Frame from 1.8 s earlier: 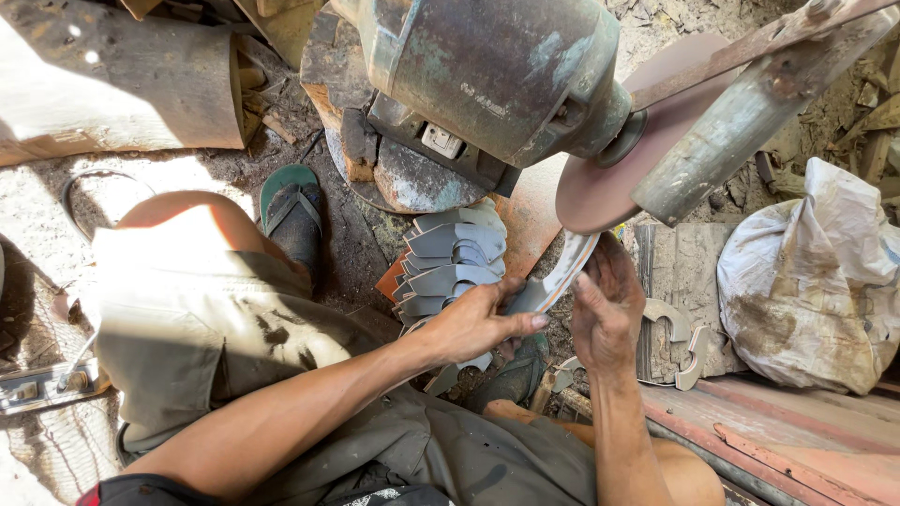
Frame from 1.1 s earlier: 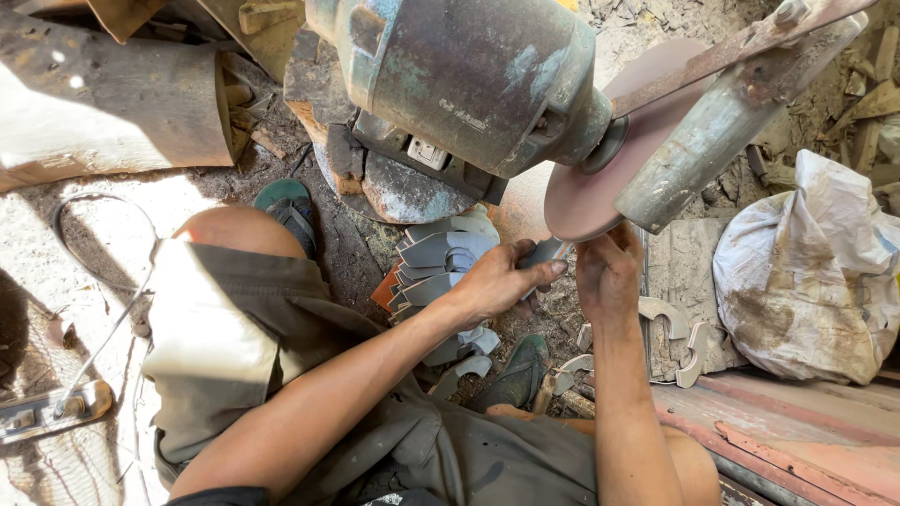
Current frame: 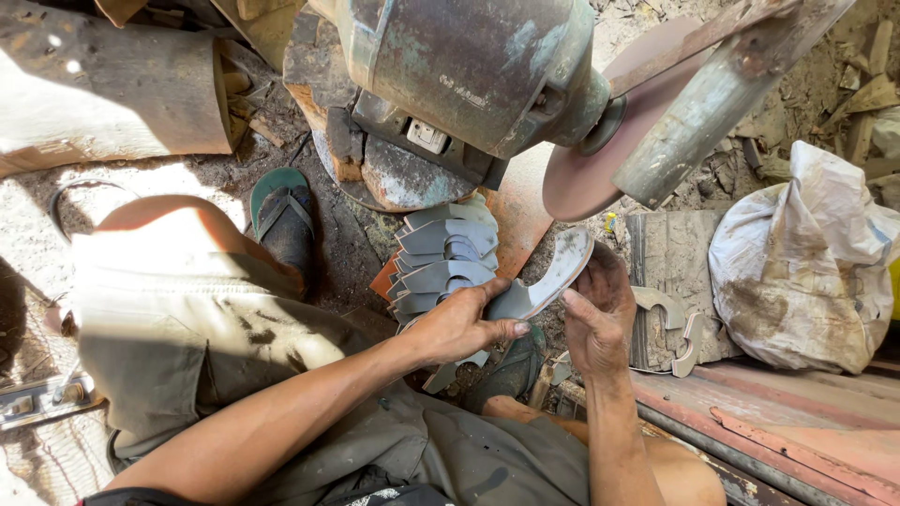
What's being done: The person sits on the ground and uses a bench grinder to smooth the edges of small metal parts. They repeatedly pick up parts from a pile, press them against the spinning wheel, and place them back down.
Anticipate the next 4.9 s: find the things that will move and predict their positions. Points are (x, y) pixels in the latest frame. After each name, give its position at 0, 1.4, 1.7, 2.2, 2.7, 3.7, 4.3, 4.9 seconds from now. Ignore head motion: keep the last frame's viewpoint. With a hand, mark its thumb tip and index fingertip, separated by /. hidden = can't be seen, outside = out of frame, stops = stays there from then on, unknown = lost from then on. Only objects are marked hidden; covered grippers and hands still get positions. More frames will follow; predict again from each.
gray hook-shaped flat part: (554, 278) (581, 235) (568, 239) (569, 237) (547, 245) (545, 242) (548, 234) (535, 236)
left hand: (528, 331)/(512, 279) (566, 297)/(545, 262) (573, 280)/(551, 248) (578, 259)/(552, 234) (546, 284)/(523, 263) (550, 280)/(532, 258) (539, 281)/(521, 269) (521, 294)/(509, 291)
right hand: (566, 297)/(593, 243) (599, 253)/(615, 211) (597, 229)/(619, 192) (600, 213)/(608, 189) (565, 239)/(573, 209) (574, 228)/(586, 194) (577, 225)/(581, 193) (548, 236)/(556, 205)

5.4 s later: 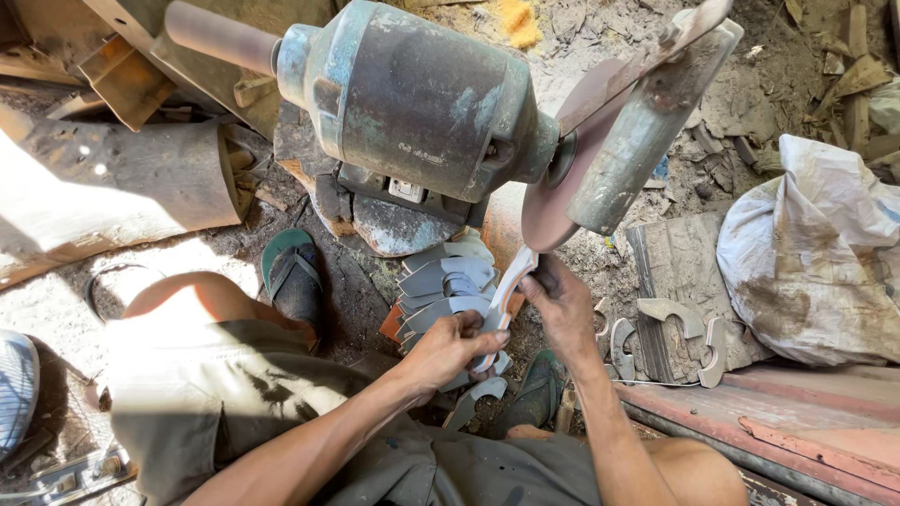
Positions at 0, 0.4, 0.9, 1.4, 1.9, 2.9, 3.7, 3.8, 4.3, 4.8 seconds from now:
gray hook-shaped flat part: (509, 284) (519, 279) (517, 283) (514, 283) (511, 279) (488, 296) (468, 310) (463, 310) (427, 311) (427, 311)
gray hook-shaped flat part: (586, 384) (586, 384) (586, 384) (586, 384) (586, 384) (586, 384) (607, 362) (593, 361) (558, 293) (533, 261)
left hand: (505, 336)/(497, 334) (516, 323)/(507, 310) (509, 340)/(486, 317) (505, 346)/(485, 319) (510, 323)/(490, 304) (443, 318)/(453, 290) (457, 338)/(451, 304) (458, 339)/(450, 308) (538, 349)/(511, 297) (528, 296)/(504, 268)
right hand: (523, 281)/(529, 252) (539, 264)/(544, 238) (535, 279)/(544, 250) (528, 282)/(537, 255) (530, 268)/(538, 247) (594, 310)/(595, 302) (586, 368)/(621, 366) (585, 356)/(621, 356) (562, 318)/(567, 261) (550, 256)/(558, 210)

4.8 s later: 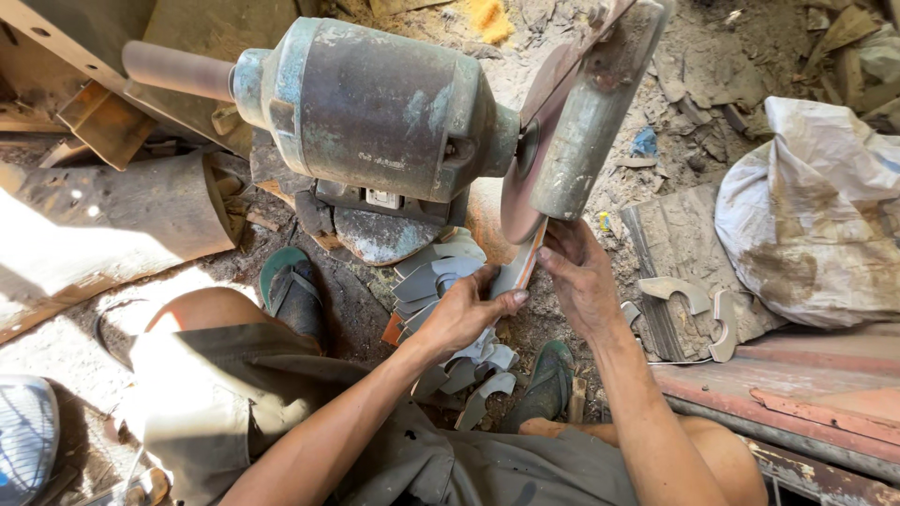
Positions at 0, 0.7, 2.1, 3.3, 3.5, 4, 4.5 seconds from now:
gray hook-shaped flat part: (523, 261) (516, 254) (517, 271) (514, 286) (512, 292) (510, 294) (527, 311)
left hand: (525, 296)/(501, 269) (525, 269)/(499, 251) (528, 298)/(500, 275) (516, 336)/(495, 296) (515, 341)/(499, 299) (512, 351)/(491, 304) (498, 308)/(503, 304)
right hand: (541, 254)/(547, 207) (547, 232)/(550, 208) (541, 257)/(541, 219) (534, 292)/(546, 238) (530, 297)/(541, 243) (528, 307)/(541, 249) (561, 289)/(565, 259)

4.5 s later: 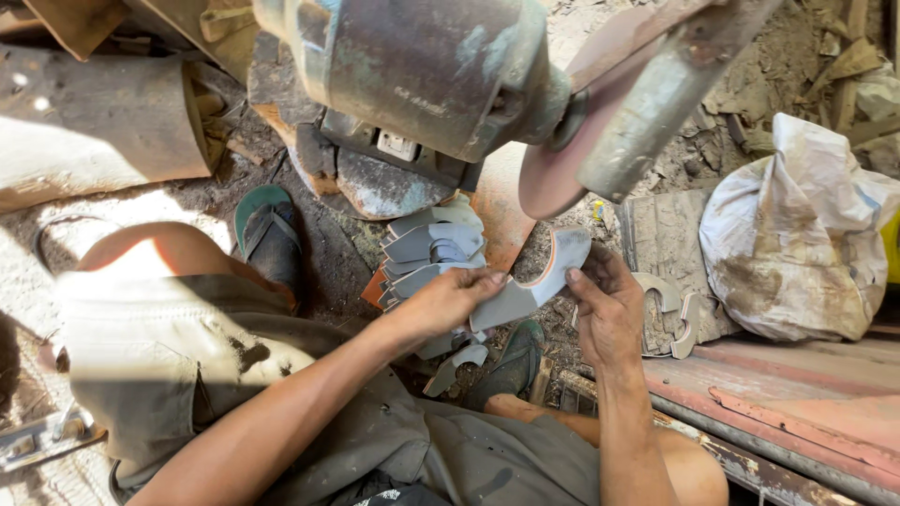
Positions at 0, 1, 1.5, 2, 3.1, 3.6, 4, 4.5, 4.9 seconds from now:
gray hook-shaped flat part: (539, 288) (540, 242) (527, 252) (534, 244) (525, 251) (503, 263) (508, 256) (510, 255) (501, 262)
left hand: (505, 282)/(507, 279) (553, 258)/(531, 236) (533, 283)/(519, 264) (535, 296)/(507, 260) (531, 289)/(519, 276) (502, 314)/(488, 309) (513, 295)/(504, 297) (515, 294)/(503, 296) (501, 310)/(478, 292)
right hand: (573, 271)/(579, 241) (572, 212)/(575, 189) (547, 234)/(551, 205) (556, 249)/(566, 213) (554, 230)/(556, 201) (521, 259)/(530, 230) (532, 237)/(536, 222) (536, 240)/(542, 220) (525, 257)/(537, 227)

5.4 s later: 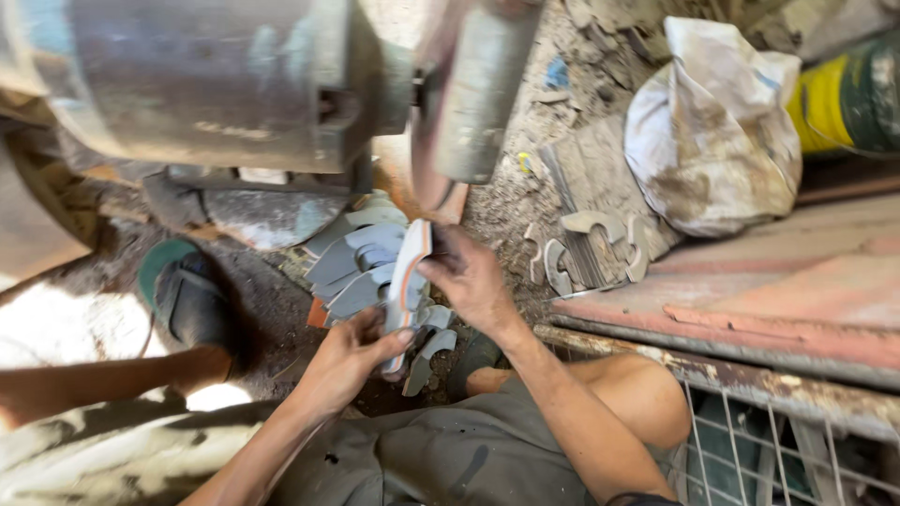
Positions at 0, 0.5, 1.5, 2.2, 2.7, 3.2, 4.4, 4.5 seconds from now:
gray hook-shaped flat part: (406, 281) (424, 265) (352, 259) (345, 257) (337, 270) stops
gray hook-shaped flat part: (534, 254) (534, 254) (534, 254) (526, 255) (440, 292) (432, 265) (397, 235) (395, 236)
left hand: (409, 335)/(404, 319) (426, 333)/(387, 294) (342, 297)/(325, 265) (369, 304)/(352, 274) (430, 345)/(402, 299) (435, 305)/(403, 261) (425, 242)/(409, 227) (424, 246)/(409, 229)
right hand: (420, 265)/(423, 227) (449, 275)/(455, 231) (525, 290)/(537, 278) (500, 277)/(499, 274) (419, 321)/(417, 329) (461, 252)/(461, 195) (446, 196)/(439, 178) (445, 196)/(438, 176)

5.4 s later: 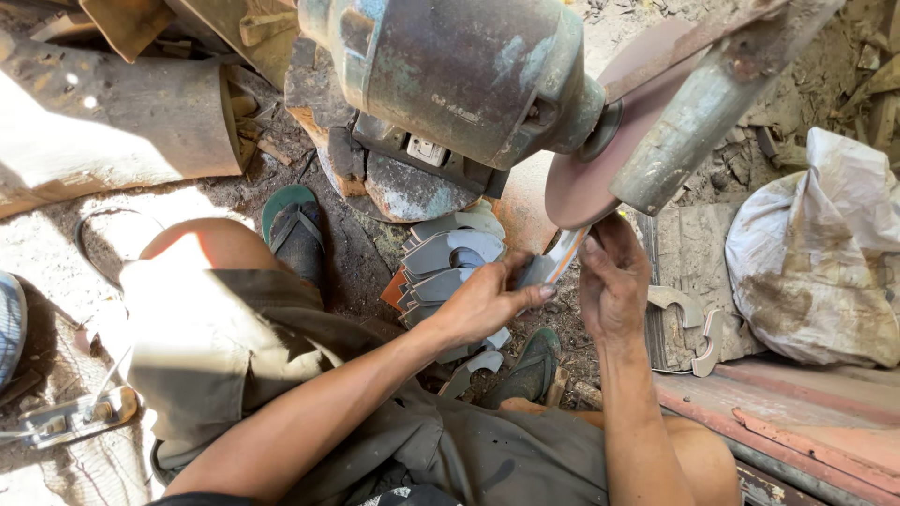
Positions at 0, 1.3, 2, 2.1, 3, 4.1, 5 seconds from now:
gray hook-shaped flat part: (557, 259) (554, 256) (550, 260) (546, 263) (537, 297) (568, 244) (545, 253)
left hand: (549, 294)/(535, 264) (542, 293)/(526, 262) (536, 298)/(519, 262) (526, 311)/(509, 272) (506, 347)/(496, 297) (573, 278)/(539, 239) (542, 298)/(527, 270)
right hand: (586, 248)/(599, 203) (577, 247)/(588, 204) (571, 253)/(581, 213) (559, 269)/(573, 226) (550, 310)/(575, 255) (599, 223)/(603, 196) (559, 248)/(560, 220)

